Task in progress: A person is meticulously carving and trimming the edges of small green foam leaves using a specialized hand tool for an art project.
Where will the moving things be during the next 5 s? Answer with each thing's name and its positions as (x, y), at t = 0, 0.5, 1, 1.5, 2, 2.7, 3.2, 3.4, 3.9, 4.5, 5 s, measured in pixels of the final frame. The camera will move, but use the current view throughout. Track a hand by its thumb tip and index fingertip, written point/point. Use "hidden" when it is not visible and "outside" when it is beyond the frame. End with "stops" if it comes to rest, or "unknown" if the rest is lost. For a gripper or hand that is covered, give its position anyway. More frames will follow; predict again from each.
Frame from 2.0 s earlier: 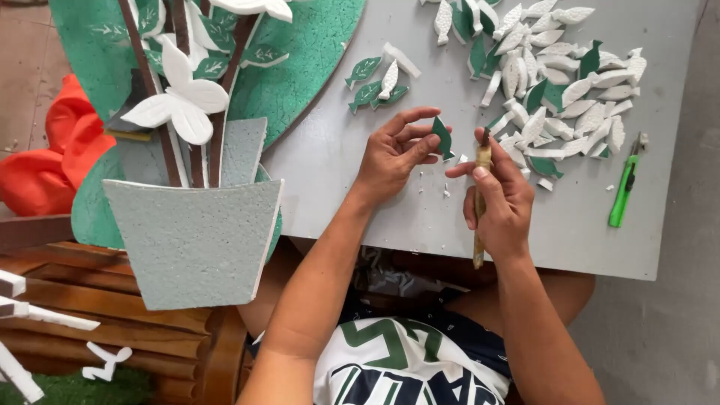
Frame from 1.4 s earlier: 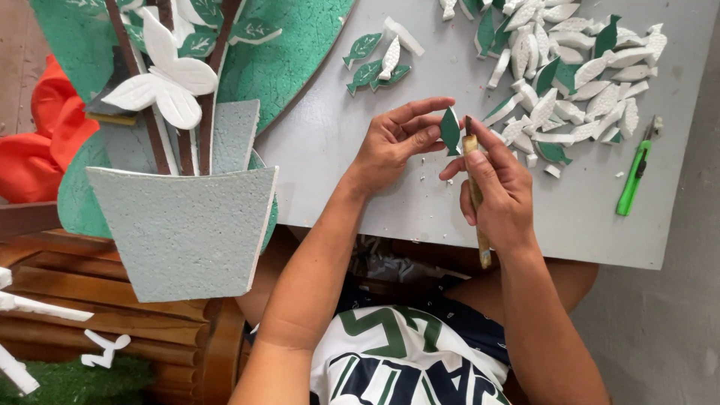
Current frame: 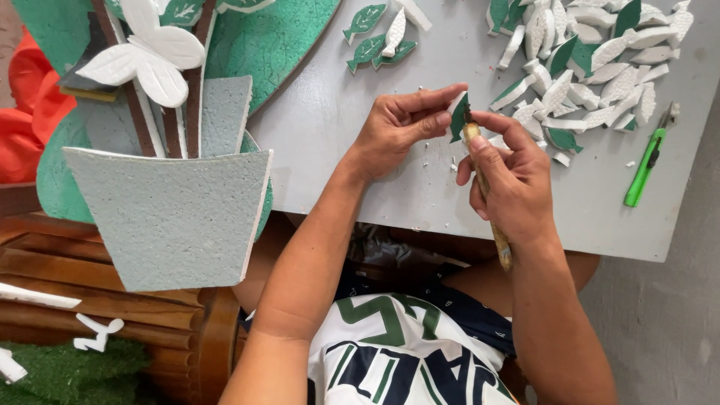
wooden-handled carving knife: (486, 190) (484, 199) (482, 204) (483, 209) (484, 191) (484, 190) (481, 203) (481, 206) (485, 212) (474, 200) (464, 186)
right hand: (480, 138)/(471, 114) (476, 145)/(465, 124) (473, 154)/(463, 135) (468, 158)/(459, 144) (475, 135)/(468, 117) (473, 134)/(467, 118) (467, 148)/(461, 136) (466, 151)/(460, 141) (467, 157)/(460, 139) (466, 155)/(469, 128) (458, 143)/(463, 114)

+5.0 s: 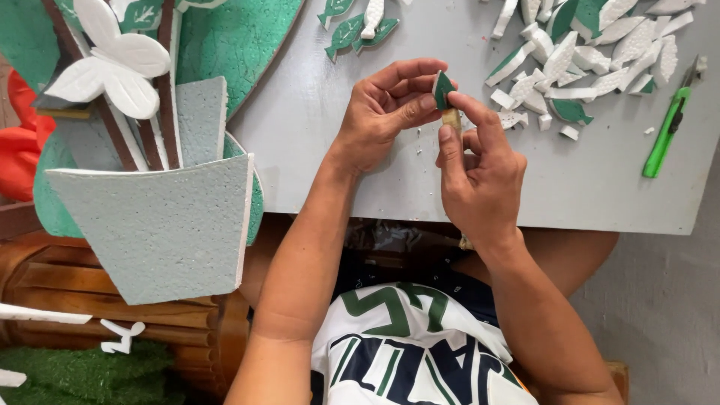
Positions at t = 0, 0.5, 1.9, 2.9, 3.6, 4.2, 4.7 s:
wooden-handled carving knife: (458, 175) (456, 174) (470, 185) (461, 178) (464, 183) (471, 192) (473, 197)
right hand: (448, 128)/(451, 97) (446, 127)/(452, 96) (453, 139)/(449, 111) (448, 130)/(448, 99) (451, 136)/(449, 107) (455, 143)/(452, 118) (458, 149)/(453, 122)

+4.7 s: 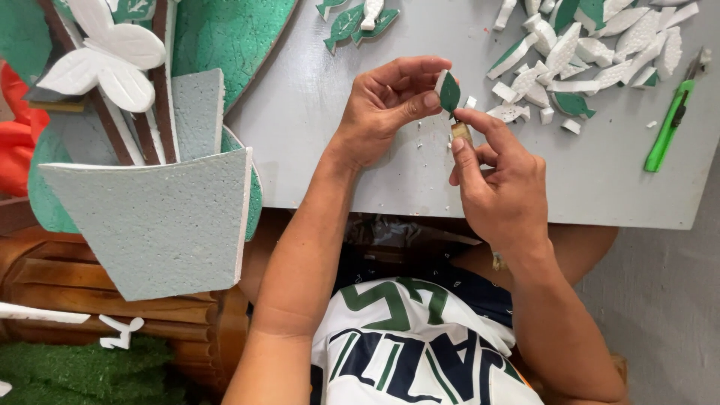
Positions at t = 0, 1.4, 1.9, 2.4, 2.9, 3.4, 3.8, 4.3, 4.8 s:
wooden-handled carving knife: (475, 191) (490, 176) (486, 190) (461, 175) (462, 178) (472, 191) (491, 195) (491, 180) (494, 184)
left hand: (439, 100)/(447, 68) (439, 103)/(451, 69) (439, 103)/(449, 68) (438, 97)/(446, 65) (431, 100)/(440, 62) (429, 99)/(436, 63) (431, 96)/(440, 55) (434, 99)/(444, 59) (437, 101)/(448, 62)
right hand: (460, 143)/(455, 115) (476, 118)/(462, 108) (470, 133)/(455, 119) (452, 126)/(452, 98) (454, 128)/(452, 99) (461, 139)/(453, 110) (479, 140)/(464, 112) (480, 129)/(461, 113) (483, 130)/(464, 113)

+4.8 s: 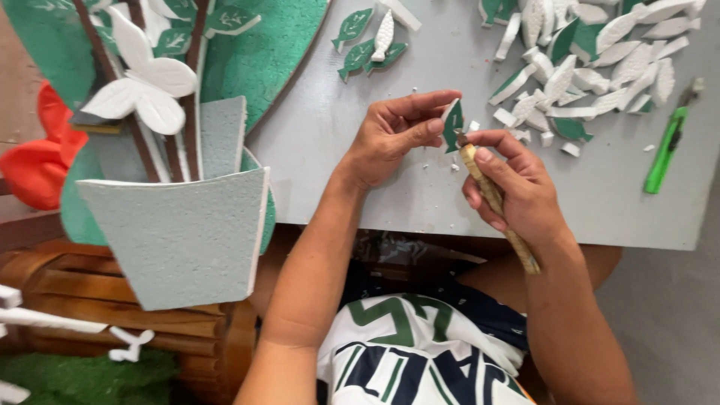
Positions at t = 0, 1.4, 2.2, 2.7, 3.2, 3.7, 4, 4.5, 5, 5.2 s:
wooden-handled carving knife: (496, 202) (498, 212) (480, 201) (471, 198) (475, 197) (477, 206) (481, 200) stops
right hand: (485, 152)/(467, 137) (463, 186)/(470, 123) (481, 158)/(470, 126) (472, 147)/(460, 122) (474, 146)/(461, 124) (472, 153)/(459, 132) (480, 149)/(467, 125) stops

